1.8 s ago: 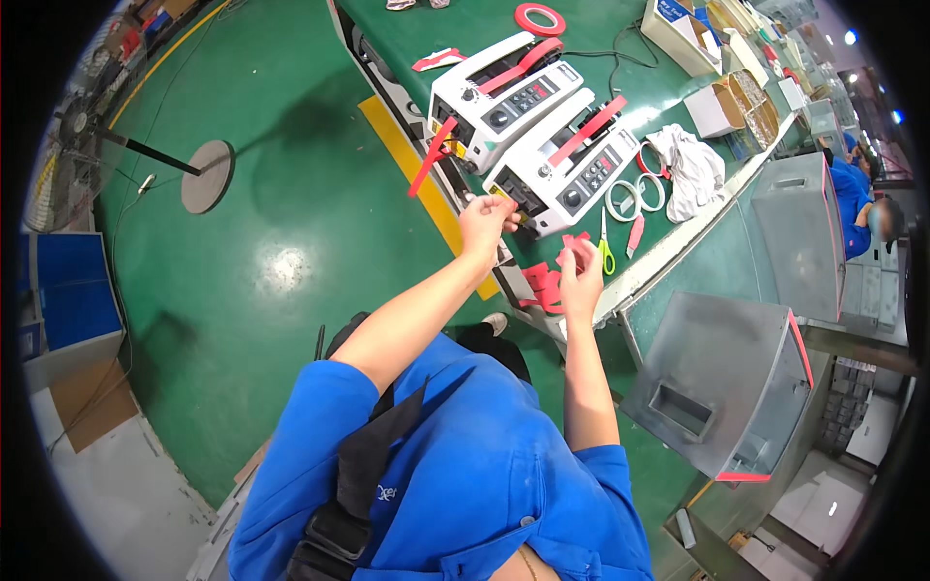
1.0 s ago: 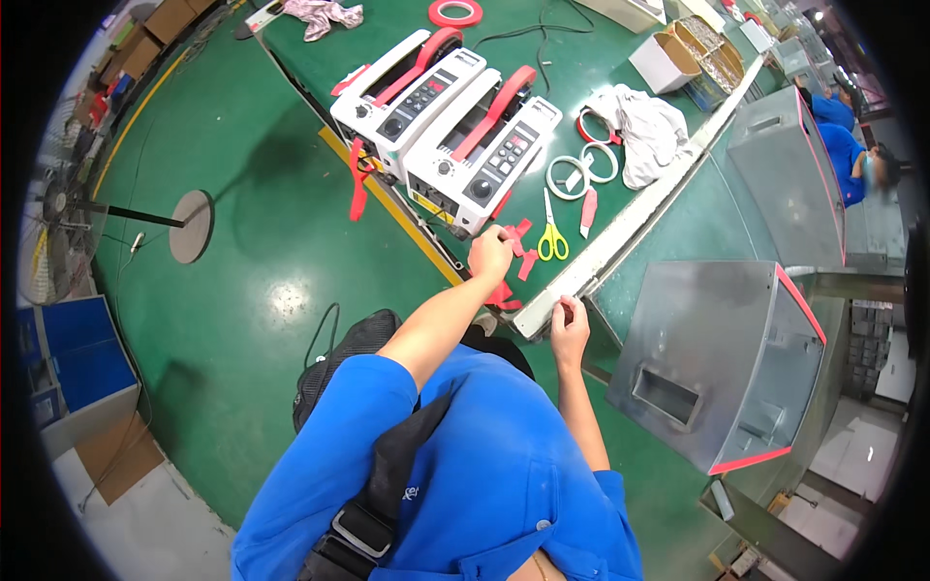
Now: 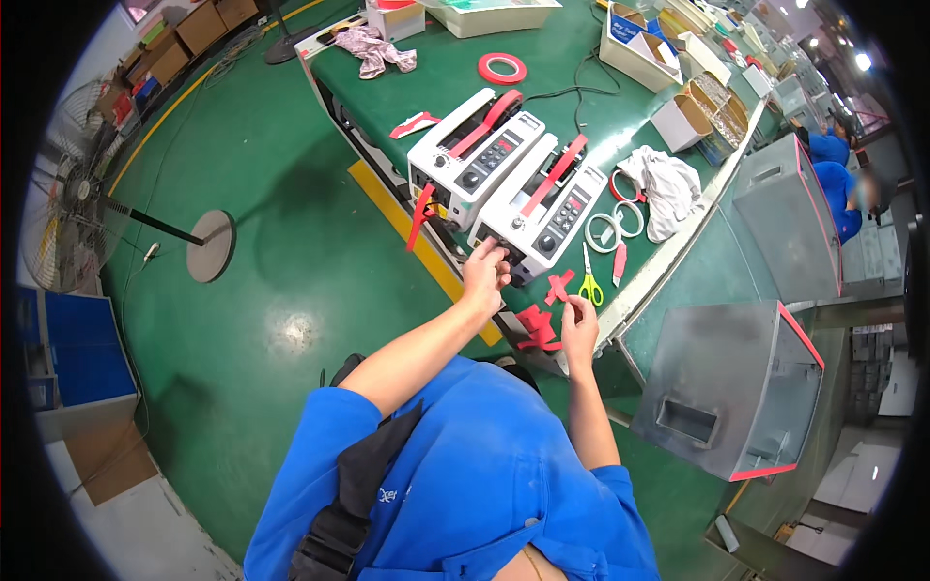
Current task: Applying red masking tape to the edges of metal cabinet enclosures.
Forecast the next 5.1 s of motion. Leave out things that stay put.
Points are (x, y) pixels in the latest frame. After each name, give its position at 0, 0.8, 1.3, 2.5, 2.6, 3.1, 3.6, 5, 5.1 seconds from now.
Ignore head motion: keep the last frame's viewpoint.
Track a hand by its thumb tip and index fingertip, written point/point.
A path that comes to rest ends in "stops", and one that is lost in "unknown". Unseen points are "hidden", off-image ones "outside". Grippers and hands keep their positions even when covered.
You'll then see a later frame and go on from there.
yellow-green handled scissors: (589, 280) (587, 280) (539, 335) (515, 285) (516, 281) (534, 283) (580, 323) (596, 311) (596, 311)
left hand: (501, 249)/(494, 236) (497, 243)/(496, 239) (468, 236)/(466, 229) (470, 224)/(489, 210) (470, 223)/(489, 210) (497, 246)/(498, 243) (499, 243)/(497, 243) (484, 260)/(484, 264) (485, 261)/(484, 265)
right hand: (569, 305)/(570, 300) (587, 298)/(596, 291) (540, 345)/(554, 320) (512, 303)/(534, 286) (515, 302)/(535, 284) (538, 299)/(549, 275) (580, 338)/(597, 318) (533, 265)/(580, 218) (533, 265)/(580, 218)

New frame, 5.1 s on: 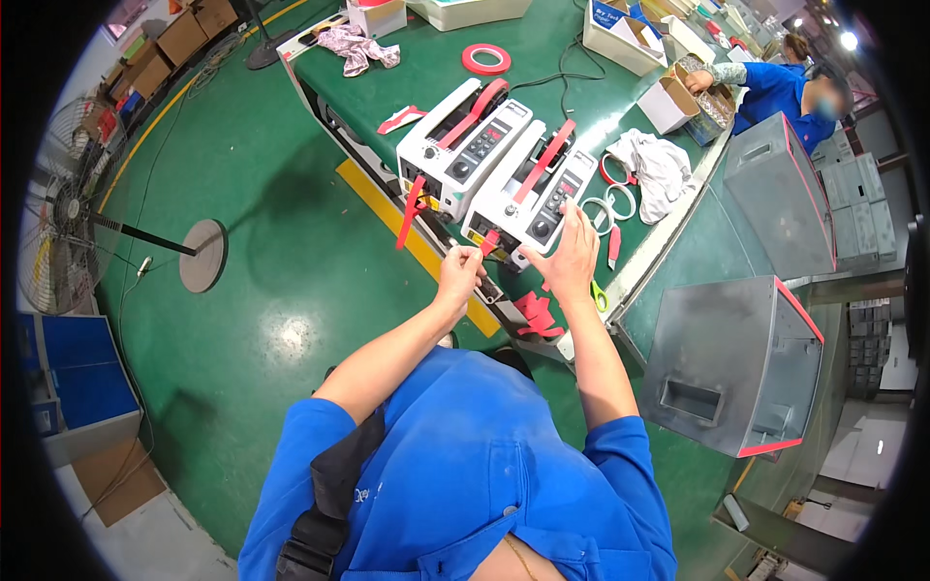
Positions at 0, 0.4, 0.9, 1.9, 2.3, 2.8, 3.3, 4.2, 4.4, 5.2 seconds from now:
short red tape strip: (490, 243) (490, 244) (489, 247) (493, 268) (504, 285) (501, 289) (597, 255) stops
long red tape strip: hidden hidden hidden hidden hidden hidden hidden (486, 246) (481, 254) (432, 269)
left hand: (480, 251)/(479, 254) (479, 253)/(480, 258) (475, 262)/(475, 265) (479, 273)/(476, 273) (487, 298)/(485, 289) (474, 288)/(475, 270) (472, 275)/(475, 266) (469, 245)/(466, 239) (482, 241)/(478, 235) (420, 288)/(420, 282)
right hand: (529, 251)/(572, 202) (528, 250)/(559, 198) (529, 250)/(570, 200) (528, 252)/(564, 208) (499, 301)/(505, 270) (534, 296)/(532, 287) (548, 274)/(574, 255) (528, 279)/(553, 258) (526, 313)/(541, 298) (523, 412)/(528, 408)

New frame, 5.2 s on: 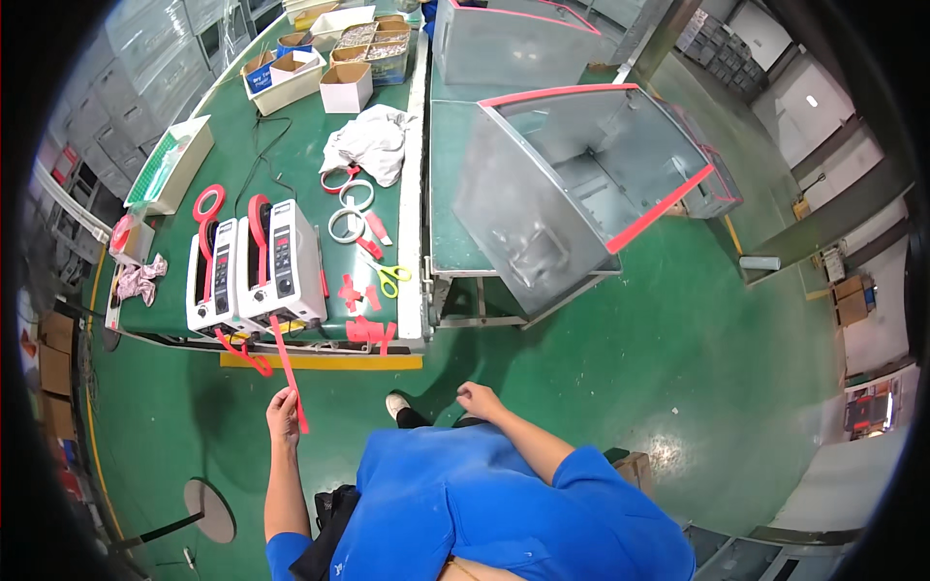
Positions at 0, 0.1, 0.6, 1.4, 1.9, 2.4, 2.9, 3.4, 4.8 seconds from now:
long red tape strip: (289, 373) (286, 376) (280, 389) (503, 409) (508, 370) (518, 199) (548, 176) (549, 172) (537, 185)
left hand: (293, 393)/(291, 389) (292, 401)/(290, 397) (292, 429)/(291, 425) (431, 444)/(431, 439) (431, 379)/(439, 360) (428, 158)/(428, 155) (464, 112)/(458, 112) (474, 99)/(470, 101) (478, 99)/(468, 103)
right hand: (459, 398)/(462, 391) (478, 407)/(481, 400) (523, 420)/(523, 418) (477, 439)/(470, 425) (591, 378)/(587, 367) (635, 259)/(640, 257) (634, 241)/(637, 241) (632, 237)/(634, 241) (607, 256)/(610, 266)

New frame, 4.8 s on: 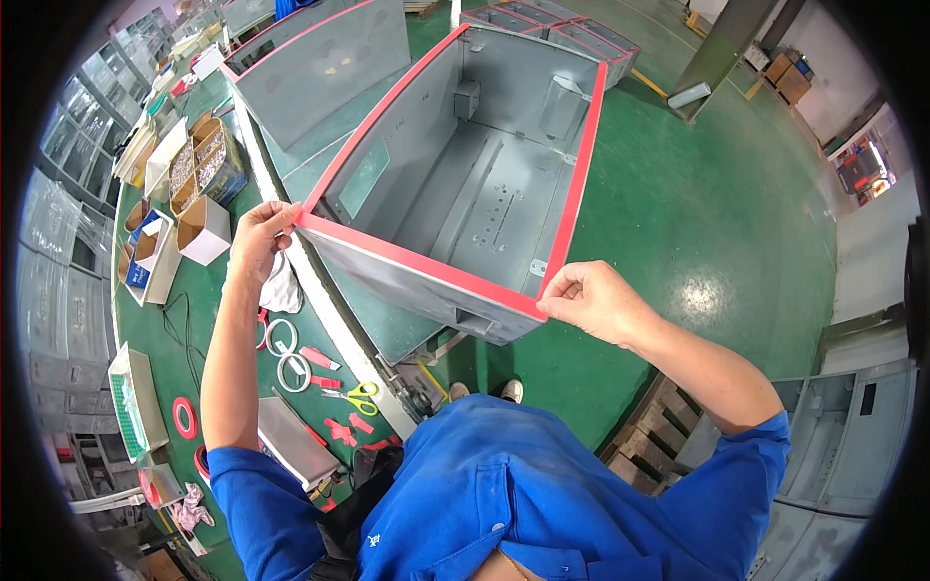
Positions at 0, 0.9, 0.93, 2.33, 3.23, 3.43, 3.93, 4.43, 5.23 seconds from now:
long red tape strip: (418, 263) (419, 263) (419, 264) (399, 254) (426, 250) (403, 254) (413, 260) (439, 278) (439, 278)
left hand: (296, 204)/(291, 214) (297, 205)/(292, 215) (297, 205)/(292, 215) (310, 209)/(309, 212) (292, 205)/(305, 202) (312, 207)/(320, 204) (300, 210)/(311, 205) (314, 284)/(311, 267) (423, 303)/(417, 264)
right hand: (542, 304)/(552, 309) (551, 300)/(559, 293) (554, 297)/(560, 288) unknown

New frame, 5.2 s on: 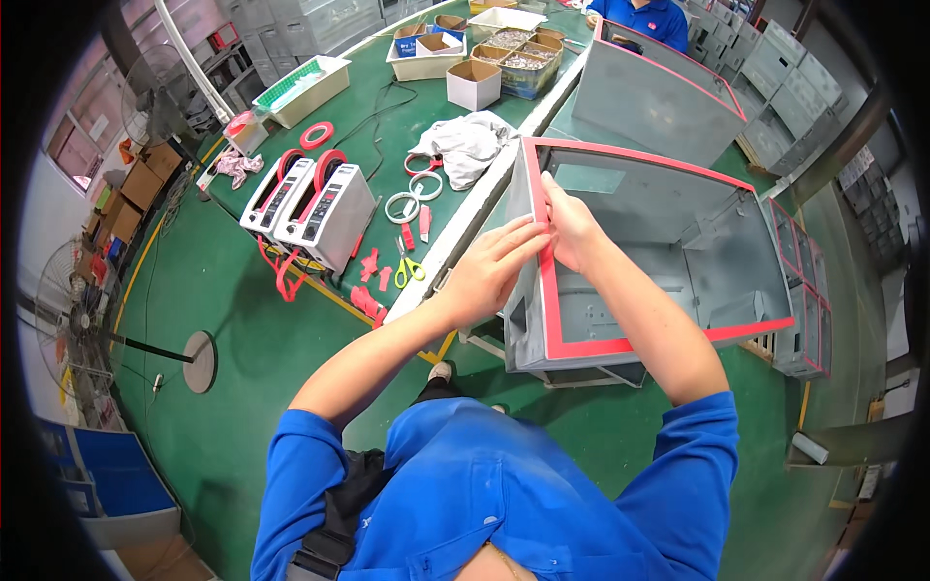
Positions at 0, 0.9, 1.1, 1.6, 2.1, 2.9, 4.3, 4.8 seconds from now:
long red tape strip: (285, 275) (285, 275) (285, 275) (285, 275) (296, 269) (538, 415) (779, 246) (769, 243)
left hand: (518, 262)/(546, 238) (509, 173)/(530, 143) (527, 283)/(554, 249) (487, 393)/(512, 375) (302, 269)/(297, 268) (515, 428)/(519, 420) (754, 320)/(750, 319) (769, 326)/(764, 329)
right hand: (544, 173)/(518, 194) (658, 273)/(622, 259) (638, 259)/(618, 240) (497, 165)/(522, 126) (509, 318)/(538, 249) (527, 420)/(530, 391) (779, 197)/(777, 195) (753, 181)/(750, 181)

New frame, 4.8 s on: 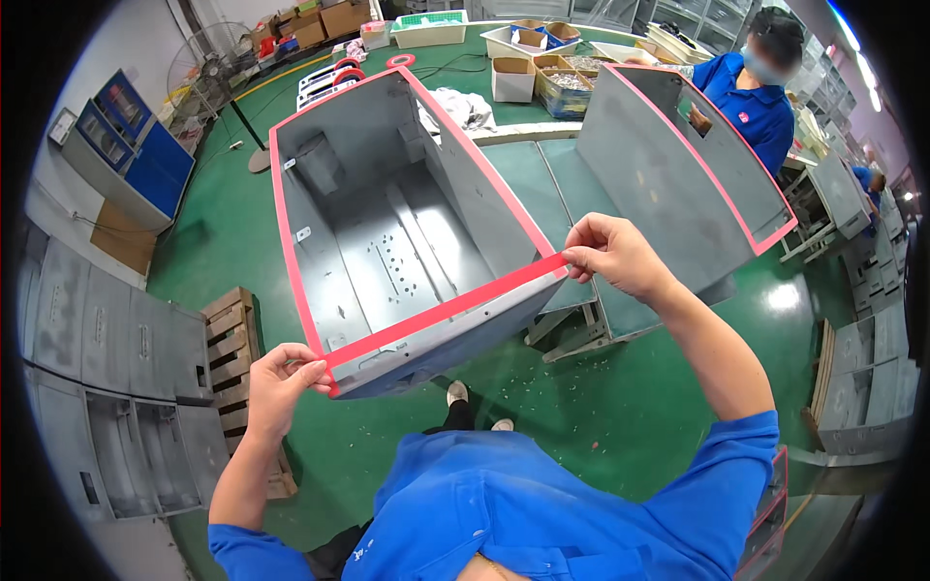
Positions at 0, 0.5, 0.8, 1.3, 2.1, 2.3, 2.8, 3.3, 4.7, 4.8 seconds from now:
long red tape strip: (445, 311) (458, 321) (458, 320) (459, 321) (459, 322) (458, 323) (460, 323) (457, 324) (426, 342) (426, 343)
left hand: (320, 362)/(317, 358) (324, 376)/(320, 381) (320, 377)/(315, 382) (320, 380)/(312, 383) (322, 383)/(315, 385) (321, 384)/(316, 387) (324, 384)/(318, 388) (326, 387)/(318, 390) (339, 376)/(335, 380) (339, 376)/(335, 380)
right hand: (569, 251)/(571, 252) (564, 265)/(565, 261) (559, 267)/(559, 265) (558, 269)/(555, 266) (561, 269)/(561, 266) (561, 268)/(561, 265) (564, 262)/(561, 247) (566, 265)/(562, 264) (572, 251)/(572, 253) (573, 251)/(572, 253)

